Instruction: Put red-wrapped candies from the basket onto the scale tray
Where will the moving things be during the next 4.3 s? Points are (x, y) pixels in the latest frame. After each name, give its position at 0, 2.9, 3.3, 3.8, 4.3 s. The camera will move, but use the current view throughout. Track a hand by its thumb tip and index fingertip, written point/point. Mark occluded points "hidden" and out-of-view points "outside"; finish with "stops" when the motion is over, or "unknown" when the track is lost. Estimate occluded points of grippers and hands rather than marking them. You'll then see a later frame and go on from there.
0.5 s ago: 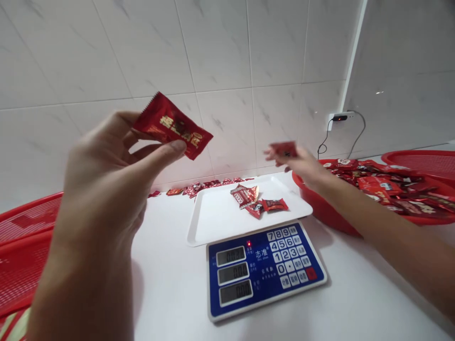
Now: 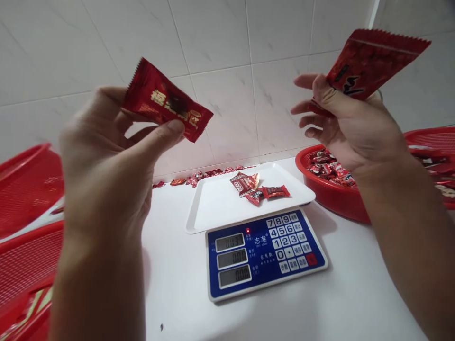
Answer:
long red candy with black lettering: (370, 64) (224, 203) stops
square red packet with white print: hidden (307, 127) (231, 167) (240, 189) (240, 189)
red-orange patterned candy: hidden hidden (264, 165) (284, 151) (283, 155)
left hand: (183, 133)/(164, 100) (240, 158)/(233, 155) (228, 164)/(226, 167) (228, 161)/(223, 164) (230, 160)/(224, 162)
right hand: (306, 81)/(293, 89) (295, 144)/(298, 145) (245, 178)/(245, 171) (259, 157)/(262, 153) (260, 165)/(261, 160)

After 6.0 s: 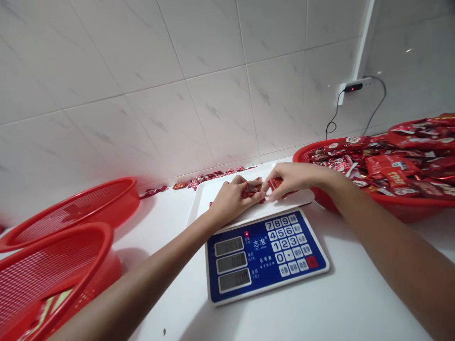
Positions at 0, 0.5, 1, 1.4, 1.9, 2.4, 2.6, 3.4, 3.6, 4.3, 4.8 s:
long red candy with black lettering: hidden hidden (197, 212) (183, 211) hidden hidden hidden hidden hidden hidden hidden
red candy with dark label: (254, 189) (230, 161) hidden hidden hidden hidden hidden hidden hidden hidden hidden
red-orange patterned candy: (275, 184) (296, 161) (286, 170) (286, 171) (295, 162) hidden hidden hidden hidden hidden hidden
pink candy packet: hidden hidden hidden hidden hidden hidden hidden (303, 148) (241, 178) (236, 205) (236, 205)
square red packet with white print: hidden hidden hidden hidden hidden hidden hidden (298, 128) (237, 155) (250, 192) (250, 192)
dark red candy with white lettering: hidden hidden hidden hidden hidden hidden hidden hidden hidden (278, 157) (254, 169)
left hand: (265, 192)/(261, 193) (243, 165)/(242, 166) (245, 205)/(244, 204) (224, 192)/(219, 193) unknown
right hand: (269, 200)/(267, 198) (282, 178)/(277, 171) (274, 189)/(268, 179) (272, 186)/(270, 177) (273, 173)/(276, 167) (348, 181)/(328, 171) (341, 185)/(324, 180) (314, 138)/(318, 134) (247, 172)/(249, 167) (260, 163)/(259, 161) (238, 165)/(242, 171)

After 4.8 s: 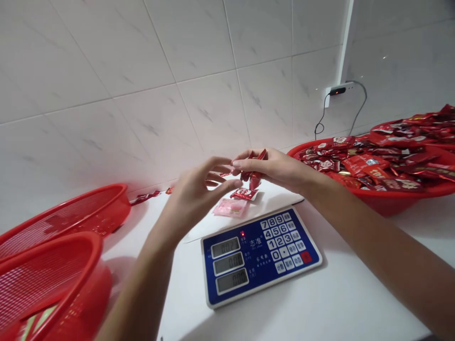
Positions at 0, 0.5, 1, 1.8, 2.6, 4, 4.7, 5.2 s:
dark red candy with white lettering: (247, 170) (241, 164) (214, 181) hidden (222, 194) stops
bright red candy packet: (255, 180) (252, 185) (258, 168) (246, 182) (248, 199) stops
small shiny red candy packet: hidden hidden hidden hidden hidden (277, 176) (280, 185) (280, 185)
small orange-red candy: hidden hidden hidden hidden hidden hidden (305, 143) (295, 140)
left hand: (240, 180)/(233, 166) (233, 170)/(233, 176) (213, 180)/(211, 189) (243, 184)/(240, 190) (228, 180)/(226, 182) (219, 183)/(218, 184) (211, 180)/(211, 181) (217, 181)/(215, 184)
right hand: (232, 167)/(236, 173) (230, 172)/(232, 178) (242, 150)/(247, 172) (246, 195)/(241, 192) unknown

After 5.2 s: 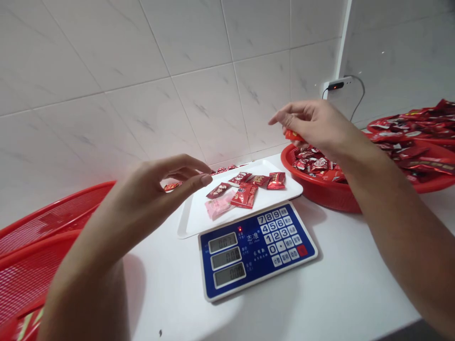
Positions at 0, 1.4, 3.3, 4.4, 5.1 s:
bright red candy packet: (245, 196) (245, 196) (245, 196) hidden (260, 185)
dark red candy with gold lettering: (259, 180) (254, 178) (308, 119) hidden hidden
small shiny red candy packet: (277, 180) (277, 180) (277, 180) (269, 167) hidden
small orange-red candy: (292, 134) (264, 174) (344, 121) hidden hidden
right hand: (275, 115)/(271, 124) (261, 181)/(258, 181) (316, 111)/(313, 119) (266, 183)/(258, 181) (273, 175)/(265, 166)

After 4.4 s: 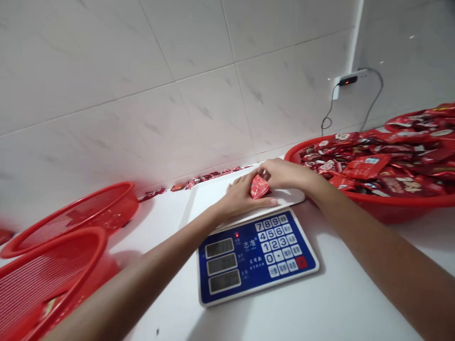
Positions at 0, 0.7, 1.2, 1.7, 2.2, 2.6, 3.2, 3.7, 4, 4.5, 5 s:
pink candy packet: hidden hidden (214, 189) (223, 206) (222, 213) (202, 192) (231, 150) (211, 152) (214, 156) (218, 161) (126, 120)
square red packet with white print: (239, 185) (239, 185) (239, 185) (239, 185) (250, 189) (210, 149) (229, 167) (221, 171) (221, 175) (222, 179) (164, 150)
bright red candy packet: hidden (259, 190) (219, 152) (233, 176) (237, 177) (186, 155) (201, 164) (191, 168) (194, 170) (198, 172) (121, 154)
right hand: (264, 189)/(257, 186) (270, 182)/(264, 170) (270, 181)/(264, 171) (249, 186)/(243, 172) (254, 182)/(247, 179) (241, 190)/(241, 188) (243, 170)/(242, 178) (239, 185)/(226, 183) (238, 186)/(225, 174) (239, 187)/(226, 182) unknown

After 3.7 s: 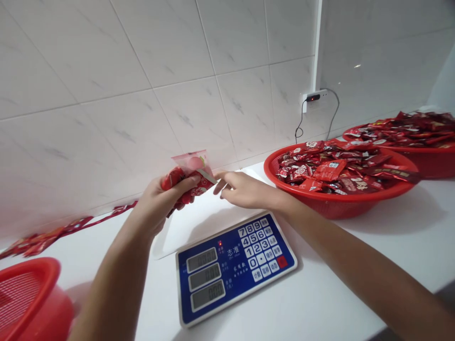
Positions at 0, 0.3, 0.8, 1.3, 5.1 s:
pink candy packet: (192, 162) (196, 166) (200, 170) (98, 131) hidden
square red packet with white print: (203, 181) (203, 184) (205, 188) (146, 161) hidden
bright red candy packet: (171, 179) (175, 181) (179, 182) (92, 167) hidden
left hand: (203, 178)/(192, 191) (204, 181)/(194, 192) (206, 182)/(199, 190) (144, 157)/(141, 156) (144, 164)/(140, 157)
right hand: (222, 193)/(209, 192) (221, 194)/(207, 183) (222, 195)/(209, 191) unknown

